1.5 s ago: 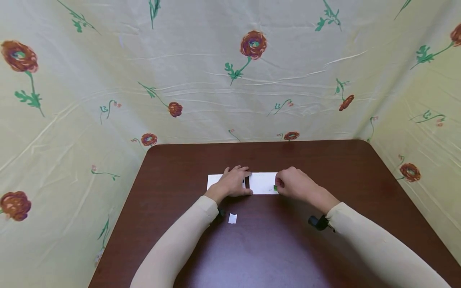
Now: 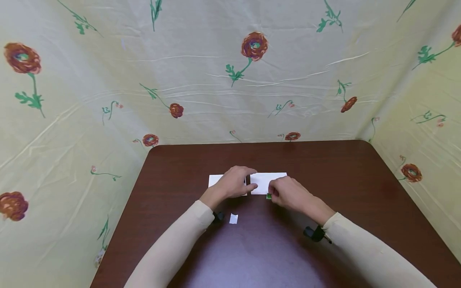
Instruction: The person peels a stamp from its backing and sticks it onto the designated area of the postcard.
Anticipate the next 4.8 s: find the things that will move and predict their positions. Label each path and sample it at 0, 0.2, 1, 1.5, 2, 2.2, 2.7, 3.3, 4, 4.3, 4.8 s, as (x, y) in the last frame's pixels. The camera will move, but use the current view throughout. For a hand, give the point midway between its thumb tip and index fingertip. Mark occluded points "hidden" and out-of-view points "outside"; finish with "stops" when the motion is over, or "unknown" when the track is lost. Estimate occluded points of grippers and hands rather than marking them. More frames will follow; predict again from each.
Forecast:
green stamp: (269, 196) (269, 194) (266, 195) (264, 194) (262, 192) stops
left hand: (250, 179) (252, 184) (256, 193) (254, 192) (252, 189) (253, 190) (254, 192) (252, 192) (254, 192) (253, 192) (250, 191)

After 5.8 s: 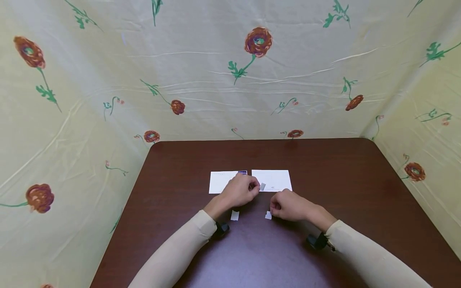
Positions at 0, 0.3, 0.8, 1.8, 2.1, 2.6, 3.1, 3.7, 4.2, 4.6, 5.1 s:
green stamp: (262, 186) (262, 187) (264, 188) (263, 189) (265, 187) (269, 184) (279, 170) (285, 170) (285, 172) stops
left hand: (251, 188) (251, 188) (253, 189) (254, 190) (256, 188) (258, 182) (268, 170) (275, 169) (275, 171) stops
right hand: (266, 211) (266, 209) (261, 193) (259, 190) (261, 188) (266, 183) (275, 170) (281, 169) (281, 171) stops

